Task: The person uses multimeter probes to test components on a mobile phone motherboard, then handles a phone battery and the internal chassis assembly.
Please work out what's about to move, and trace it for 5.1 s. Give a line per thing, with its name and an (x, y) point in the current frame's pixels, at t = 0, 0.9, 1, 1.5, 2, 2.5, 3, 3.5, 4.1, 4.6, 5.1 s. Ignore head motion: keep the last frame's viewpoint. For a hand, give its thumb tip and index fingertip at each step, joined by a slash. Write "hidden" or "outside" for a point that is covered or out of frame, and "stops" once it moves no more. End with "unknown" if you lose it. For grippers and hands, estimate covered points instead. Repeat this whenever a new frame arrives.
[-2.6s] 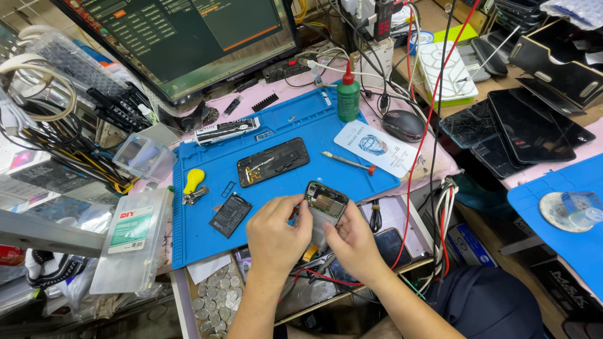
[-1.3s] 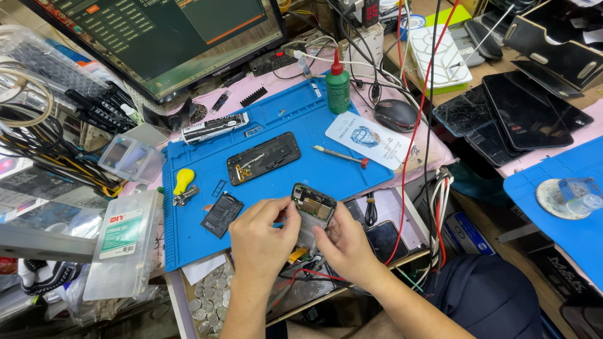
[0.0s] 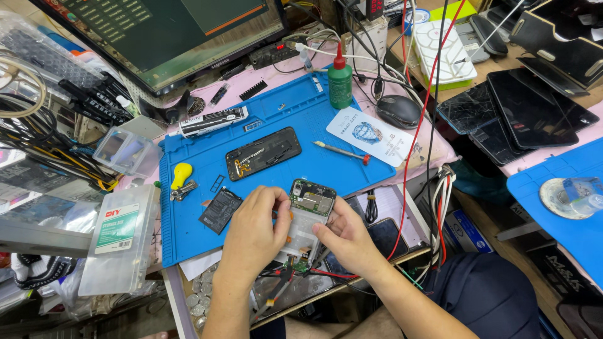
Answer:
opened phone chassis with motherboard: (307, 218) (319, 204) (320, 204) (325, 201) (326, 199) (321, 208) (323, 206) (326, 207) (326, 207) stops
metal tweezers: hidden hidden hidden (305, 265) (290, 311) (267, 225) hidden hidden hidden hidden hidden
multimeter probe with red tip: (261, 310) outside outside (244, 331) outside stops
left hand: (288, 205)/(281, 201) (287, 298)/(286, 290) (282, 290)/(284, 279) (306, 276)/(304, 268) (283, 320)/(264, 298) (271, 245)/(263, 214) (291, 239)/(294, 210) (289, 242)/(294, 219) (292, 242)/(294, 217) (292, 238)/(298, 218) (295, 233)/(287, 216)
right hand: (315, 228)/(310, 198) (330, 212)/(332, 186) (332, 210)/(335, 182) (335, 209)/(338, 181) (338, 206)/(339, 181) (333, 211)/(331, 181) (333, 212)/(331, 184) (335, 212)/(332, 184) (332, 215)/(332, 184) (331, 216)/(330, 187) (329, 218)/(328, 190)

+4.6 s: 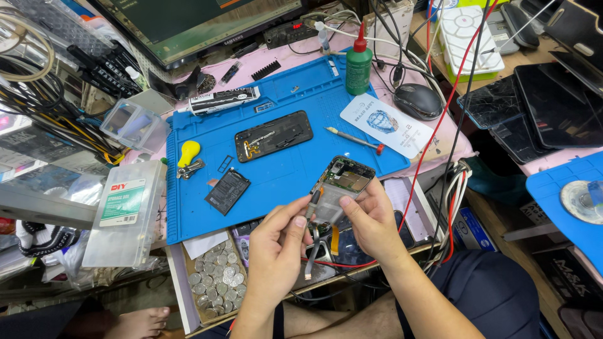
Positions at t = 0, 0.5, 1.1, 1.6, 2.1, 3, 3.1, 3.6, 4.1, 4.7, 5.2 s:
opened phone chassis with motherboard: (339, 190) (335, 190) (334, 189) (333, 190) (334, 190) (331, 192) (331, 192) (335, 194) (332, 184) (268, 158) (280, 161)
precision screwdriver with red cap: (355, 139) (355, 139) (355, 139) (355, 139) (355, 139) (355, 139) (355, 139) (355, 139) (355, 139) (355, 139) (379, 129)
metal tweezers: hidden hidden hidden hidden (297, 202) (290, 210) (289, 211) (276, 208) (262, 204) (216, 214) hidden
left hand: (304, 218)/(311, 198) (307, 213)/(301, 195) (300, 211)/(300, 192) (305, 209)/(311, 181) (306, 215)/(310, 179) (304, 200)/(301, 180) (299, 202)/(293, 182) (310, 191)/(302, 172) (329, 226)/(298, 165) (294, 201)/(266, 148) (307, 200)/(285, 146)
right hand: (343, 199)/(344, 171) (341, 201)/(342, 173) (338, 201)/(339, 175) (335, 202)/(335, 177) (331, 204)/(331, 179) (335, 203)/(334, 179) (336, 201)/(337, 178) (340, 202)/(340, 178) (340, 197)/(331, 178) (366, 148)/(372, 127) (376, 127)/(382, 120)

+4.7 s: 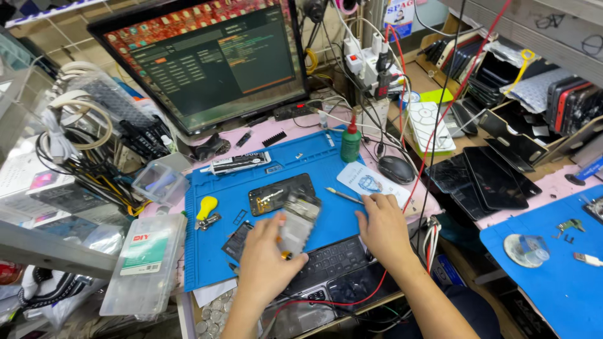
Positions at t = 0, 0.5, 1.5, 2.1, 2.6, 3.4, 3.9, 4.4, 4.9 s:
opened phone chassis with motherboard: (297, 224) (303, 225) (295, 227) (295, 227) (318, 221) (307, 219) stops
precision screwdriver with red cap: (349, 197) (368, 199) (310, 288) (305, 265) (354, 251) (347, 195) (345, 197) stops
left hand: (302, 258)/(279, 212) (312, 257)/(294, 211) (286, 280)/(277, 266) (283, 269)/(275, 259) (323, 254)/(318, 205) (312, 262)/(301, 210) stops
right hand: (359, 213)/(363, 197) (367, 198)/(371, 192) (293, 268)/(294, 274) (292, 271)/(289, 276) (359, 261)/(352, 228) (354, 191)/(354, 178) (351, 192)/(350, 180) stops

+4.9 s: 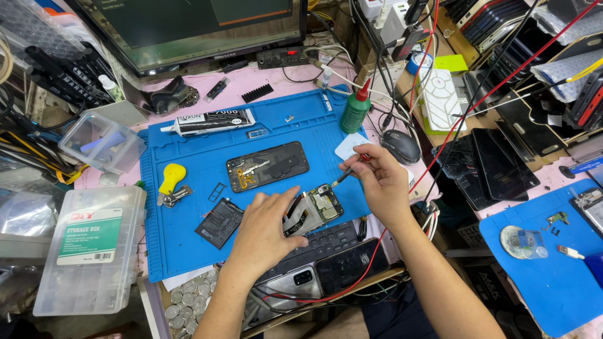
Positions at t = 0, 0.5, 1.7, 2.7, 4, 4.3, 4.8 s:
opened phone chassis with motherboard: (313, 210) (311, 214) (293, 229) (299, 221) (306, 221) stops
precision screwdriver with red cap: (348, 172) (339, 179) (334, 174) (347, 194) stops
left hand: (308, 249)/(298, 186) (303, 246)/(298, 182) (308, 235)/(289, 190) stops
right hand: (355, 166)/(355, 149) (331, 177)/(330, 169) (347, 178)/(321, 160) (346, 199)/(345, 189) (340, 201)/(323, 184) (343, 201)/(333, 186) (343, 202)/(328, 189)

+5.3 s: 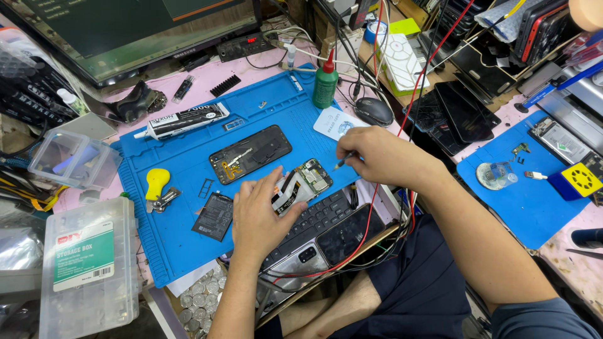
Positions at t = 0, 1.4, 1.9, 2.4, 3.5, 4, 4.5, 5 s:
precision screwdriver with red cap: (346, 160) (347, 171) (347, 171) (346, 172) (349, 170) (348, 170) (345, 173) (336, 176)
right hand: (351, 163)/(344, 160) (352, 175)/(347, 172) (352, 175)/(347, 172) (351, 177)/(347, 174) (353, 175)/(348, 172) (352, 175)/(349, 173) (349, 178)/(346, 176) (347, 187)/(325, 176)

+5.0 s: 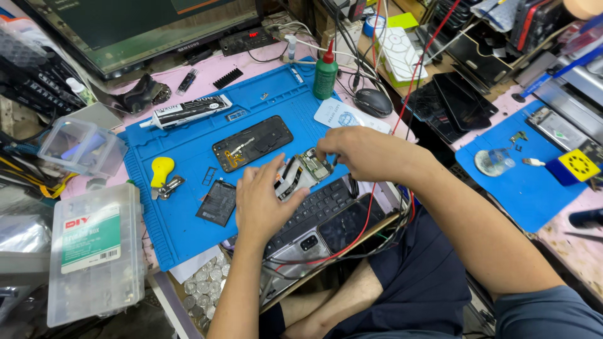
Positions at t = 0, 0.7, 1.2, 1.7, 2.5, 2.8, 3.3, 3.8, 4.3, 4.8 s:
precision screwdriver with red cap: (335, 159) (339, 162) (336, 156) (336, 146) (333, 148) (344, 137) (346, 151) (344, 151) (344, 149) (339, 154)
left hand: (307, 194)/(280, 156) (309, 200)/(284, 161) (308, 197)/(284, 161) (303, 190)/(282, 154) (311, 191)/(289, 146) (305, 192)/(282, 152) stops
right hand: (346, 169)/(325, 159) (334, 157)/(334, 149) (329, 148)/(330, 142) (336, 149)/(314, 134) (336, 150)/(327, 150) (349, 144)/(341, 137) (357, 153)/(351, 148) (352, 154)/(344, 152) (355, 151)/(345, 150) (346, 157)/(340, 154)

